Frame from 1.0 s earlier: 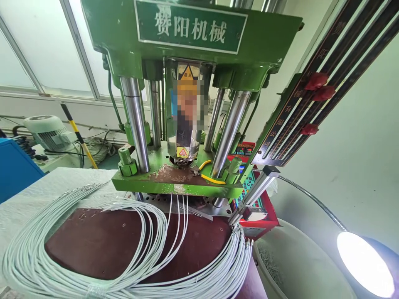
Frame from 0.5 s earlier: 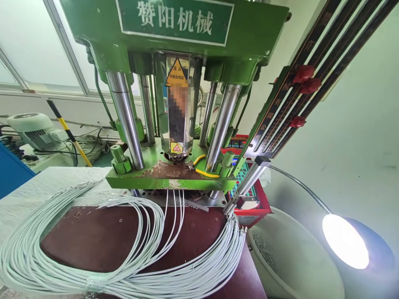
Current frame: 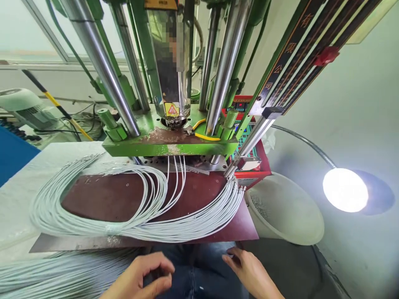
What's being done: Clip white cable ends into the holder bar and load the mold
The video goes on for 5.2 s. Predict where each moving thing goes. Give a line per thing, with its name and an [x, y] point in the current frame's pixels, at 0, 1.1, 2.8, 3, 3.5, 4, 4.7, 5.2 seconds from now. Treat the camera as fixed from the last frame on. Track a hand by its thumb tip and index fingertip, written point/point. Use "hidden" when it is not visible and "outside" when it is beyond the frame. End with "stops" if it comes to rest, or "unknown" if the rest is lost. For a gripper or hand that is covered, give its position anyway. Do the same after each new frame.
bunch of white cables with bare metal plugs: hidden [160, 232] [235, 253] [231, 246] [232, 265] [227, 265] [228, 266] [228, 270]
left hand: [175, 278]/[174, 284] [169, 232]/[164, 238] [202, 298]/[205, 278] [236, 265]/[235, 269] [240, 265]/[241, 273] [237, 260]/[235, 265] [234, 256]/[233, 253] [233, 256]/[238, 267]
right hand: [225, 259]/[227, 264] [187, 277]/[177, 254] [241, 231]/[226, 243] [224, 235]/[209, 243] [228, 231]/[218, 216] [229, 238]/[218, 213] [231, 227]/[221, 216] [223, 236]/[212, 225]

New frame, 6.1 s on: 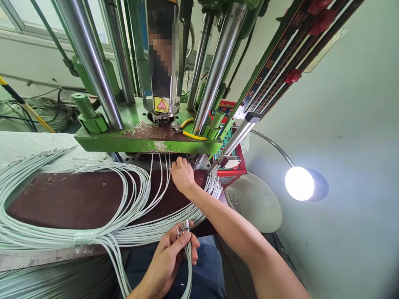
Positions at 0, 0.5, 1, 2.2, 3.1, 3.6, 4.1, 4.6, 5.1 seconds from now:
bunch of white cables with bare metal plugs: [188, 253] [194, 260] [196, 268] [197, 269] [196, 268] [198, 268] [199, 268] [202, 263] [201, 262]
gray metal holder bar: [191, 177] [201, 188] [199, 222] [198, 219] [195, 220] [197, 218] [196, 221] [202, 217] [200, 219]
left hand: [193, 232]/[194, 227] [205, 237]/[204, 245] [219, 246]/[212, 268] [211, 240]/[206, 256] [210, 238]/[201, 249] [207, 235]/[204, 242] [205, 237]/[197, 250] [200, 233]/[197, 238] [201, 234]/[200, 238]
right hand: [173, 167]/[174, 169] [203, 195]/[202, 194] [204, 227]/[191, 221] [206, 226]/[193, 219] [204, 228]/[191, 219] [207, 227]/[195, 216] [207, 230]/[194, 218] [212, 225]/[200, 217] [211, 228]/[198, 216]

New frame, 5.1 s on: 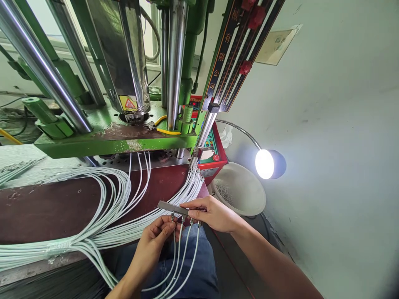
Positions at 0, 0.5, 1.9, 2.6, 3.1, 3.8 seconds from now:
bunch of white cables with bare metal plugs: [185, 251] [183, 250] [180, 211] stops
bunch of white cables with molded plugs: [142, 171] [142, 171] [141, 164] [135, 157] [137, 167] [135, 202]
gray metal holder bar: [178, 209] [177, 211] [171, 187] stops
gray metal holder bar: hidden hidden hidden hidden [137, 146] [142, 174]
left hand: [177, 223]/[178, 227] [176, 218]/[174, 236] [138, 153]/[140, 156] [140, 152]/[143, 153] [146, 167]/[152, 169] [145, 203]/[149, 210]
right hand: [189, 216]/[177, 208] [188, 217]/[176, 211] [176, 188]/[174, 186] unknown

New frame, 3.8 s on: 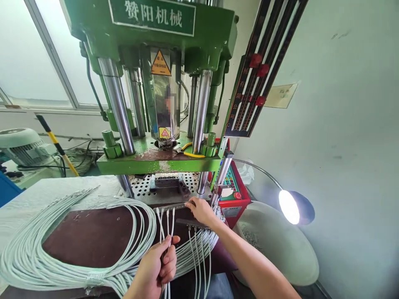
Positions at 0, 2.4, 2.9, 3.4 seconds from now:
bunch of white cables with molded plugs: [166, 231] [198, 239] [197, 239] hidden
gray metal holder bar: [170, 206] [184, 201] stops
right hand: [187, 204]/[188, 206] [191, 227]/[184, 241] [188, 230]/[193, 246] [204, 224]/[194, 227]

